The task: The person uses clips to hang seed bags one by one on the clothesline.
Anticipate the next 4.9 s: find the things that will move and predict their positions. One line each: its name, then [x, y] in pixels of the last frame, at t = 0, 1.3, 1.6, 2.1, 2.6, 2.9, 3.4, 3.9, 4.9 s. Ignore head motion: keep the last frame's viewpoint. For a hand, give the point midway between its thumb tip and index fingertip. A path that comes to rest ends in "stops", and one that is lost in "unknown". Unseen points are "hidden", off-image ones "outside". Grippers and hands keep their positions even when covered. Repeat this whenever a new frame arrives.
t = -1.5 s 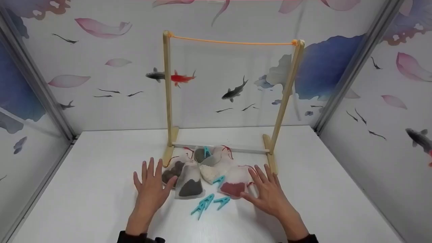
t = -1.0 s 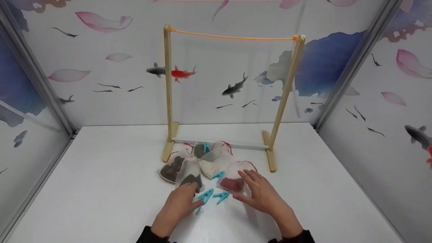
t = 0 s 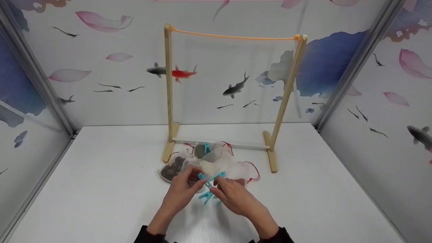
mesh bag of black seeds: [190, 169] [190, 169] [193, 177] [195, 181] [191, 182] [189, 161] [191, 106] [189, 72] [189, 60]
teal clip: [205, 180] [220, 170] [223, 168] [221, 172] [225, 166] [226, 148] [219, 83] [205, 34] [200, 41]
left hand: [209, 176] [200, 175] [192, 178] [192, 178] [189, 171] [189, 150] [192, 98] [189, 63] [190, 47]
right hand: [215, 188] [228, 178] [231, 175] [230, 177] [234, 171] [237, 153] [231, 90] [217, 42] [212, 45]

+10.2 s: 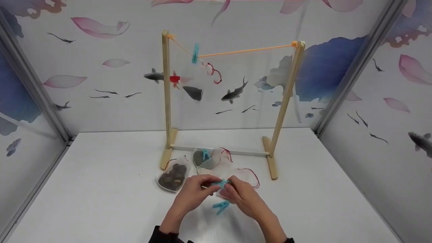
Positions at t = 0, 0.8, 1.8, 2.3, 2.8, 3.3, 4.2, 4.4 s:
mesh bag of large brown seeds: [173, 175] [173, 175] [181, 188] [186, 188] [197, 174] [209, 136] [213, 87] hidden
teal clip: [220, 184] [221, 183] [224, 178] [227, 174] [234, 149] [231, 88] [227, 58] hidden
left hand: [225, 184] [217, 177] [182, 177] [190, 171] [200, 159] [214, 121] [218, 69] unknown
right hand: [227, 187] [230, 188] [233, 183] [236, 180] [243, 153] [244, 92] [237, 59] unknown

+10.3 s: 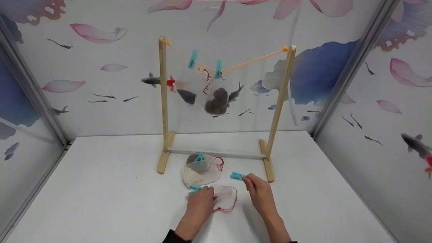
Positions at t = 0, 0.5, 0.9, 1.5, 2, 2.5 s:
mesh bag of red seeds: [221, 198] [211, 184] [222, 161] [232, 114] [230, 99] [233, 93]
teal clip: [237, 176] [239, 165] [245, 111] [243, 62] [242, 65] [239, 72]
left hand: [216, 197] [210, 180] [224, 149] [235, 102] [236, 85] [238, 77]
right hand: [247, 182] [249, 170] [255, 118] [251, 66] [251, 64] [245, 72]

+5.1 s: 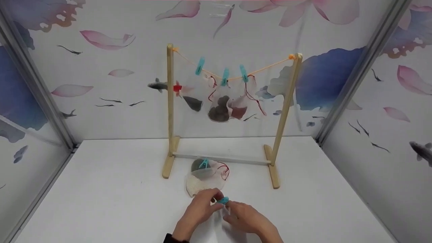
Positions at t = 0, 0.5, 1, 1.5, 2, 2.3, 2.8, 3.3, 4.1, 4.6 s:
mesh bag of white seeds: [203, 181] [203, 181] [203, 181] [203, 181] [203, 181] [200, 180] [197, 191] [195, 190] [228, 179] [252, 144]
teal clip: [223, 200] [222, 194] [219, 191] [219, 189] [222, 187] [232, 182] [237, 180] [236, 180] [262, 106] [270, 68]
left hand: [227, 202] [228, 192] [226, 188] [225, 187] [224, 185] [217, 195] [212, 201] [211, 196] [233, 160] [258, 129]
right hand: [226, 211] [224, 206] [228, 197] [227, 197] [231, 193] [240, 190] [244, 189] [242, 189] [274, 112] [281, 72]

